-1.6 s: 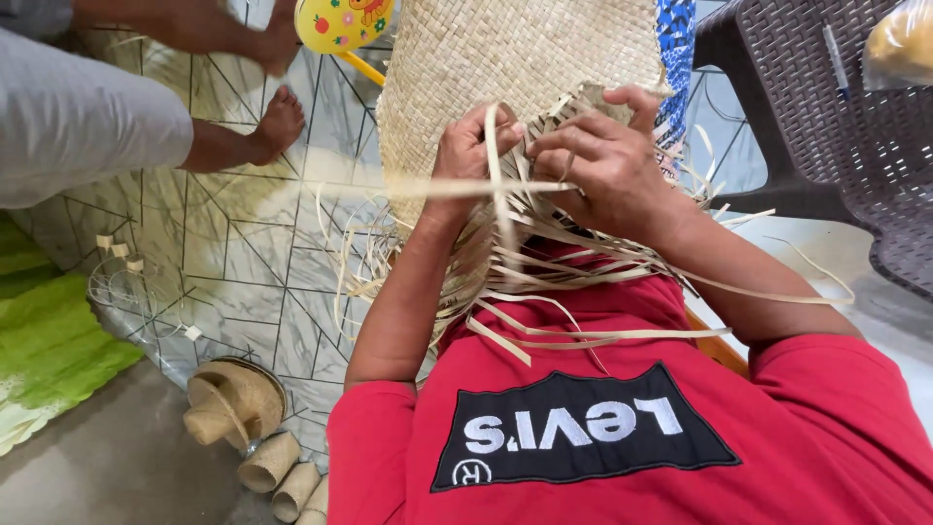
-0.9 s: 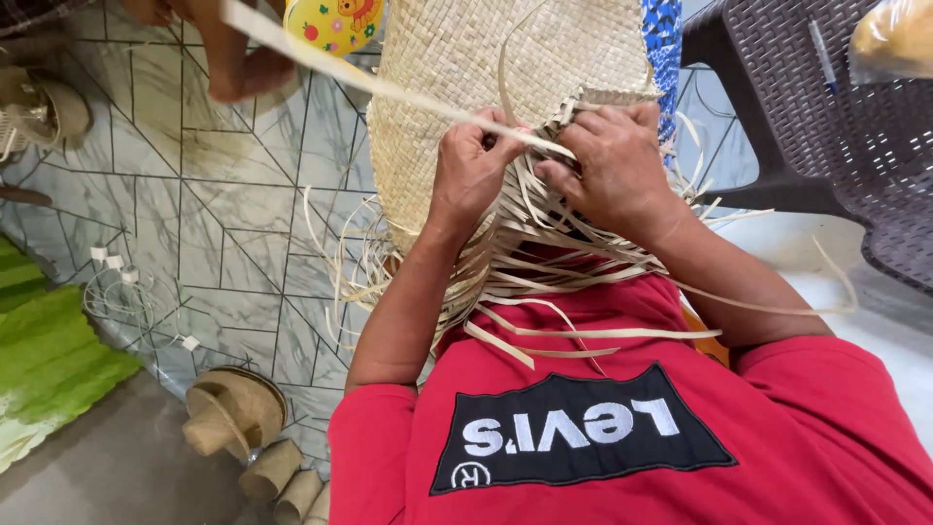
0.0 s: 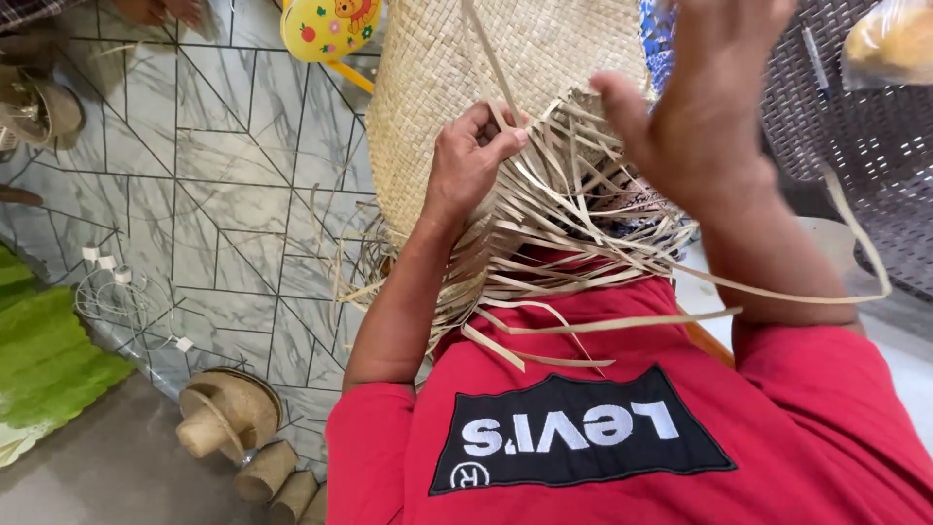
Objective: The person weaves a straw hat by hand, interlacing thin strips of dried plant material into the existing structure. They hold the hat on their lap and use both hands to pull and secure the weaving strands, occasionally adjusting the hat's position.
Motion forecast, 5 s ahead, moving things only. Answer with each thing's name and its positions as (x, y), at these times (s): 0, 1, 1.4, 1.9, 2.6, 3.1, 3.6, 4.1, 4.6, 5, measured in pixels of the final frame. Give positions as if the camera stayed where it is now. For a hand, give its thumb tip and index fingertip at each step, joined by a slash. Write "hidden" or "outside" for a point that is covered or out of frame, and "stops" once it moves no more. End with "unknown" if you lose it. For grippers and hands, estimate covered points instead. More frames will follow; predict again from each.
partly woven straw hat: (503, 109) (502, 108) (502, 106) (504, 108) (506, 116) (497, 139) (498, 148) (502, 146) (495, 143) (500, 133)
left hand: (518, 132)/(522, 126) (536, 128)/(535, 131) (537, 132)/(530, 124) (536, 143)/(504, 118) (464, 182)/(473, 176) (297, 273)/(306, 258) (263, 319)/(276, 305) (346, 310)/(348, 309) (274, 272)/(229, 262) (512, 164)/(507, 166)
right hand: (589, 58)/outside (578, 131)/(585, 133) (538, 173)/(540, 164) (540, 130)/(540, 105) (549, 124)/(539, 133) (545, 134)/(552, 132) (547, 158)/(547, 160) stops

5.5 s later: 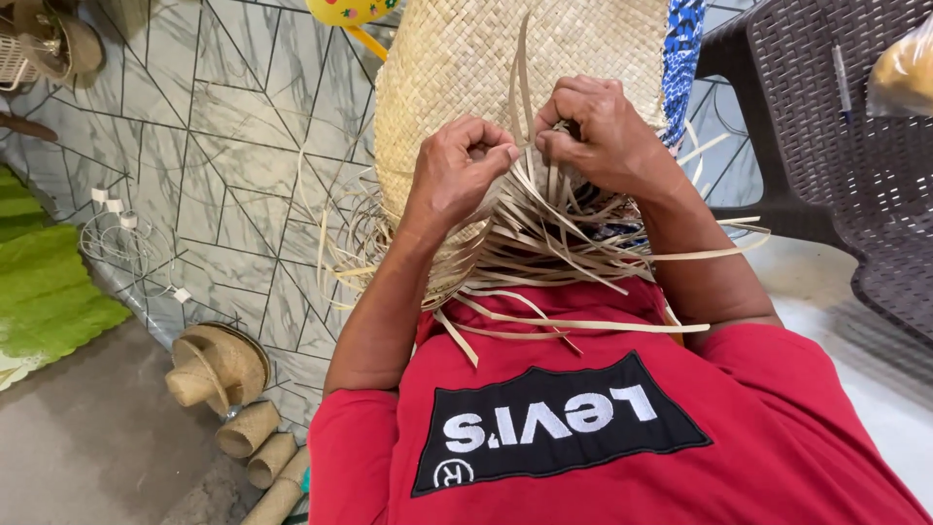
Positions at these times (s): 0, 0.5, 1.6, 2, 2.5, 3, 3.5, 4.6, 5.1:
left hand: (511, 152)/(504, 156) (504, 137)/(496, 148) (513, 133)/(513, 135) (525, 135)/(509, 133) (507, 133)/(496, 144) (507, 122)/(503, 133) (502, 114)/(500, 126) (531, 125)/(522, 134) (551, 134)/(535, 132)
right hand: (545, 138)/(544, 140) (505, 121)/(514, 106) (523, 149)/(554, 160) (532, 113)/(534, 133) (526, 93)/(541, 87) (515, 88)/(516, 99) (526, 127)/(513, 145) (534, 148)/(557, 147) (550, 104)/(562, 121)

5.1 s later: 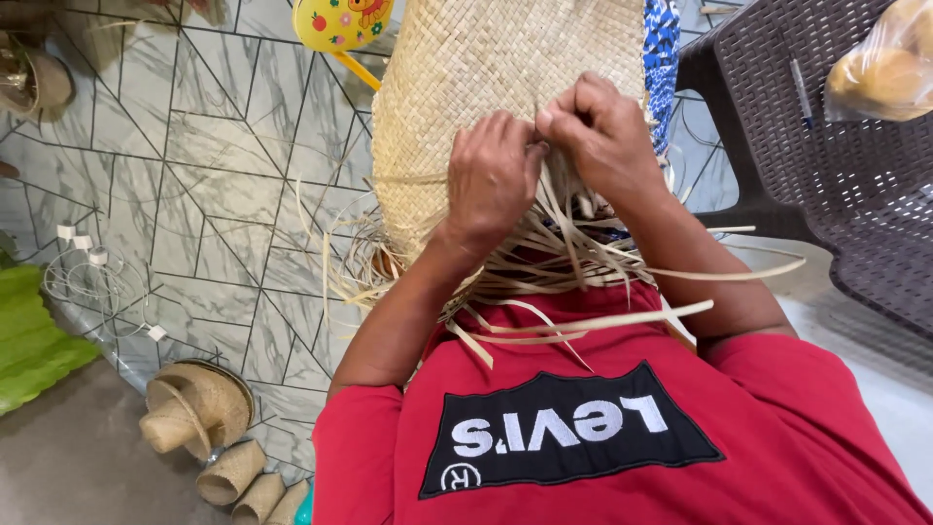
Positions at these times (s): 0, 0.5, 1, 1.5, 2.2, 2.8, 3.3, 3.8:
partly woven straw hat: (506, 111) (506, 114) (509, 114) (508, 117) (515, 130) (505, 116) stops
left hand: (545, 144)/(530, 143) (511, 131)/(509, 137) (516, 117)/(509, 120) (508, 141)/(490, 110) (482, 146)/(476, 148) (499, 139)/(492, 145) (491, 142)/(491, 147) (493, 136)/(485, 148)
right hand: (545, 115)/(558, 131) (581, 91)/(582, 87) (536, 120)/(541, 109) (528, 117)/(522, 112) (509, 124)/(520, 115) (520, 122)/(522, 124) (511, 123)/(510, 88) (491, 139)/(506, 135)

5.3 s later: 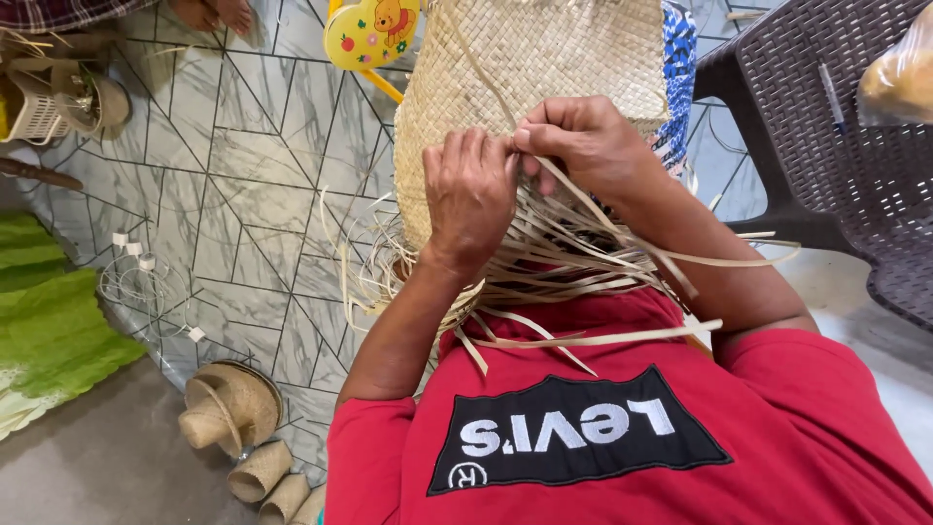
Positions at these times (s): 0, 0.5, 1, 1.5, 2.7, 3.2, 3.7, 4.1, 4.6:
partly woven straw hat: (522, 128) (525, 127) (521, 122) (526, 121) (538, 70) (554, 39) (551, 43) (536, 45) (502, 53)
left hand: (518, 150)/(504, 154) (518, 152)/(506, 162) (509, 135)/(506, 138) (517, 131)/(502, 139) (517, 74)/(508, 80) (531, 39)/(521, 55) (553, 34)/(537, 46) (534, 40)/(515, 56) (525, 35)/(520, 48)
right hand: (513, 136)/(517, 153) (516, 132)/(523, 127) (519, 175)/(538, 181) (547, 167)/(562, 165) (550, 112)/(546, 104) (565, 87)/(569, 62) (576, 93)/(570, 71) (574, 85)/(565, 74) (544, 81)/(563, 81)

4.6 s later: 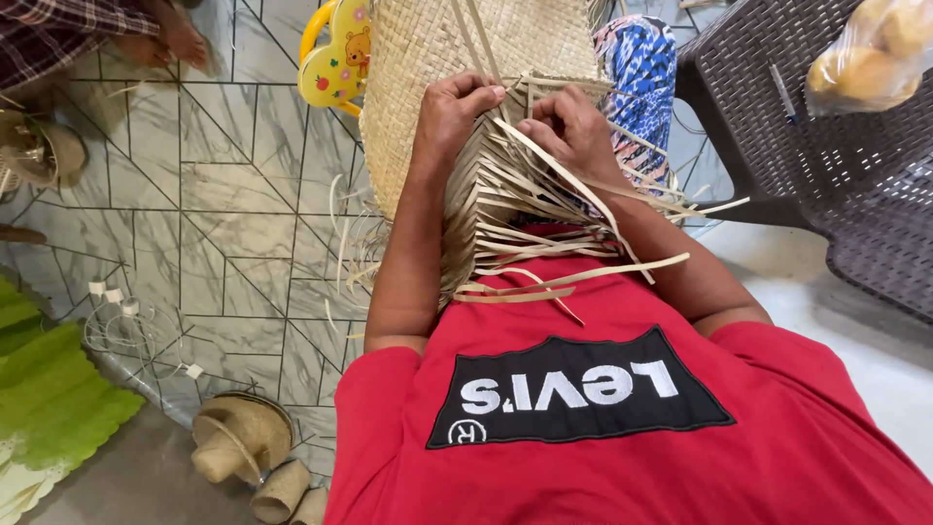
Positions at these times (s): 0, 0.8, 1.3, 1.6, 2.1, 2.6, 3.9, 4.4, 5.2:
partly woven straw hat: (481, 105) (496, 83) (496, 83) (496, 83) (499, 83) (503, 85) (514, 85) (506, 89) (523, 85)
left hand: (502, 92)/(499, 103) (505, 69)/(487, 94) (517, 81)/(514, 85) (518, 86)/(511, 98) (515, 85)/(504, 103) (512, 77)/(509, 83) (523, 85)/(516, 95) (512, 73)/(495, 96) (528, 69)/(530, 78)
right hand: (522, 124)/(538, 121) (524, 91)/(544, 84) (530, 101)/(540, 113) (547, 87)/(551, 79) (554, 55)/(555, 68) (543, 75)/(554, 58) (528, 31)/(521, 34) outside (553, 108)/(557, 96)

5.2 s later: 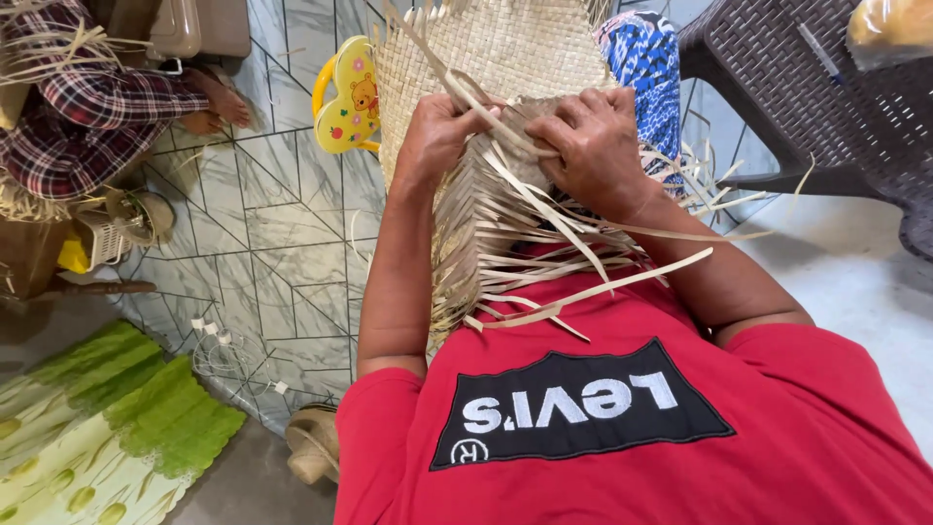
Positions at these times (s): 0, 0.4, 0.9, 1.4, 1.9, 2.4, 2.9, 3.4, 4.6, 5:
left hand: (497, 109)/(503, 115) (500, 100)/(502, 115) (502, 117)/(504, 110) (510, 113)/(506, 112) (513, 111)/(512, 110) (499, 106)/(496, 107) (496, 95)/(498, 106) (513, 102)/(507, 107) (500, 92)/(504, 104) (469, 110)/(433, 99)
right hand: (528, 140)/(529, 129) (537, 148)/(529, 128) (872, 76)/(783, 5) (533, 101)/(544, 99) (500, 98)/(507, 92) (515, 102)/(510, 107) (548, 97)/(524, 78) (515, 56)/(516, 59) (517, 99)/(523, 99) (523, 99)/(530, 103)

